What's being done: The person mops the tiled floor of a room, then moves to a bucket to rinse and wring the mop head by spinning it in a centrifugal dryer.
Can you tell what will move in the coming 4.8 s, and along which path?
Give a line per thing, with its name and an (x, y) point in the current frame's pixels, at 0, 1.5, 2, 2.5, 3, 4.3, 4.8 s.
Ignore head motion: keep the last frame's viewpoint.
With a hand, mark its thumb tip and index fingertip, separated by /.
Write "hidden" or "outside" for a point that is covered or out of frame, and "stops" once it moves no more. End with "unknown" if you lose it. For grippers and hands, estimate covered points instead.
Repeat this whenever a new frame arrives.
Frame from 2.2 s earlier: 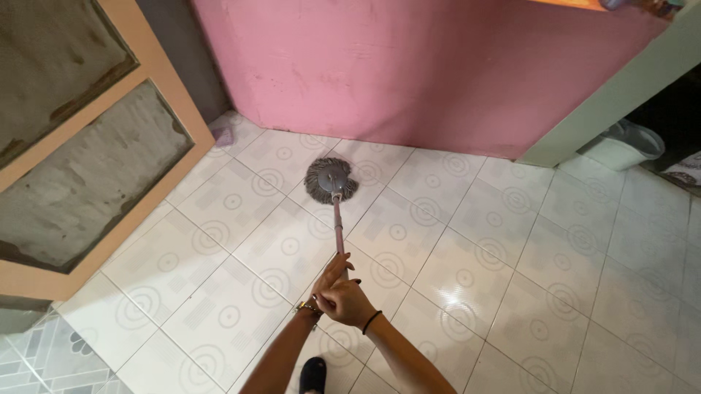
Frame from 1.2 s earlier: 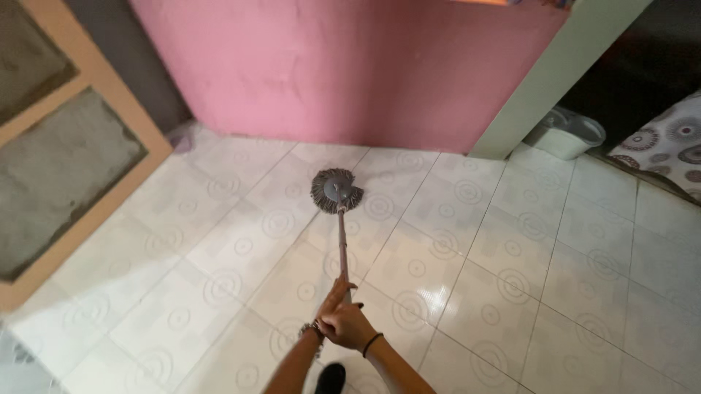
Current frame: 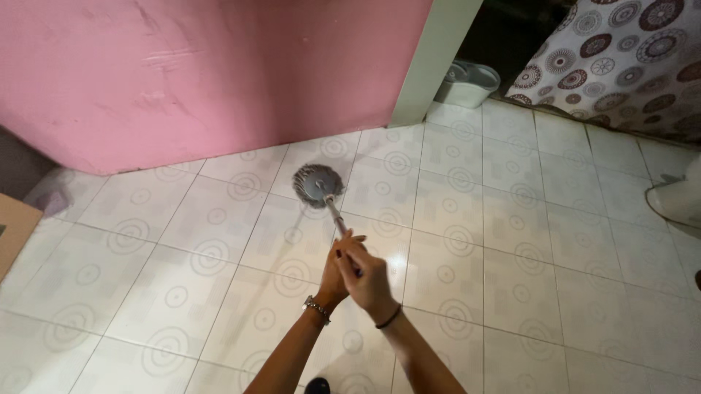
spin mop with grey head and metal handle: (333, 210) (437, 239) (416, 143) (421, 141) (466, 153) (547, 161) (514, 110)
left hand: (366, 259)/(358, 232) (472, 286)/(463, 283) (444, 191)/(435, 190) (420, 175)/(425, 183) (453, 191)/(460, 185) (570, 214)/(571, 205) (553, 154)/(550, 147)
right hand: (339, 258)/(342, 253) (473, 290)/(470, 297) (437, 166)/(432, 169) (425, 155)/(423, 159) (467, 171)/(467, 177) (577, 204)/(575, 213) (577, 130)/(566, 137)

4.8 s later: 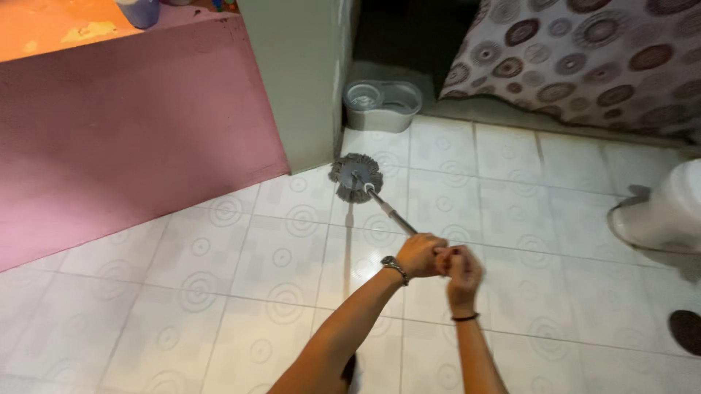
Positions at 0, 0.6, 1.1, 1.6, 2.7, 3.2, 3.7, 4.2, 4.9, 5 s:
spin mop with grey head and metal handle: (383, 205) (349, 170) (464, 174) (421, 166) (396, 111) (488, 69) (438, 88) (475, 48) (519, 30) (526, 26)
left hand: (445, 261)/(441, 249) (423, 207)/(410, 199) (567, 182)/(548, 171) (479, 175)/(474, 171) (421, 120)/(414, 117) (502, 57)/(497, 61) (453, 83)/(455, 89) (482, 43)/(487, 53) (513, 28)/(517, 38) (520, 24)/(521, 34)
right hand: (456, 249)/(444, 256) (428, 182)/(421, 198) (595, 139)/(583, 155) (499, 151)/(495, 157) (454, 87)/(453, 91) (560, 4)/(554, 15) (496, 65)/(495, 71) (541, 10)/(540, 19) outside/(570, 6) outside/(575, 0)

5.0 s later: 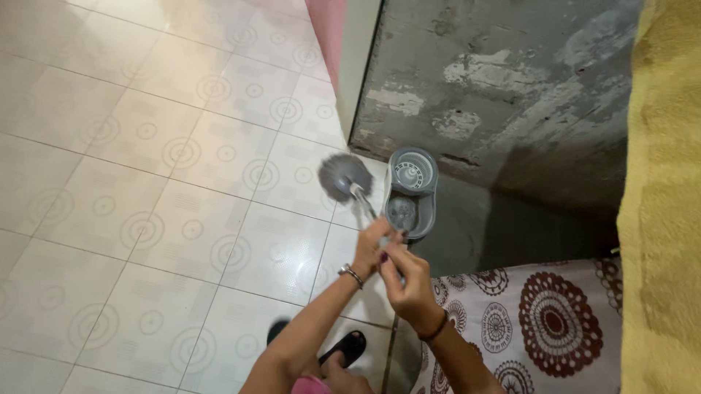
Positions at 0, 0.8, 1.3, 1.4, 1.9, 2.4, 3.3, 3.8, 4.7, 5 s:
spin mop with grey head and metal handle: (363, 201) (351, 261) (393, 194) (394, 189) (398, 188) (421, 177) (537, 118) (488, 128) (494, 112) (499, 121)
left hand: (402, 234)/(389, 238) (393, 237)/(394, 226) (425, 162)/(416, 152) (427, 160)/(419, 152) (414, 174)/(425, 133) (411, 157)/(432, 135) (531, 133)/(531, 108) (474, 150)/(470, 136) (482, 135)/(480, 123) (484, 146)/(481, 135)
right hand: (388, 262)/(382, 256) (409, 223)/(405, 202) (390, 205)/(401, 189) (383, 205)/(392, 198) (384, 191)/(389, 191) (418, 179)/(427, 174) (603, 41)/(650, 17) (504, 90)/(526, 72) (513, 82)/(535, 62) (517, 99)/(539, 75)

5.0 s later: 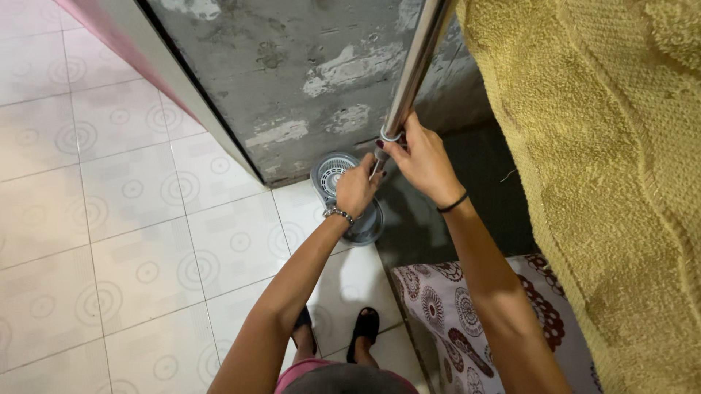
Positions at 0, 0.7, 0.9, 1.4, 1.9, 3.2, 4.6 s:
spin mop with grey head and metal handle: (381, 156) (391, 156) (390, 149) (385, 159) (376, 170) (354, 187) (391, 179)
left hand: (381, 174)/(373, 164) (391, 171)/(382, 161) (395, 151)/(393, 144) (385, 167)/(382, 158) (377, 170)/(379, 165) (358, 193)/(360, 197) (386, 195)/(385, 171)
right hand: (386, 143)/(395, 110) (389, 156)/(396, 143) (384, 150)/(391, 137) (379, 162)/(384, 154) (369, 172)/(374, 165) (356, 194)/(363, 183) (391, 197)/(392, 172)

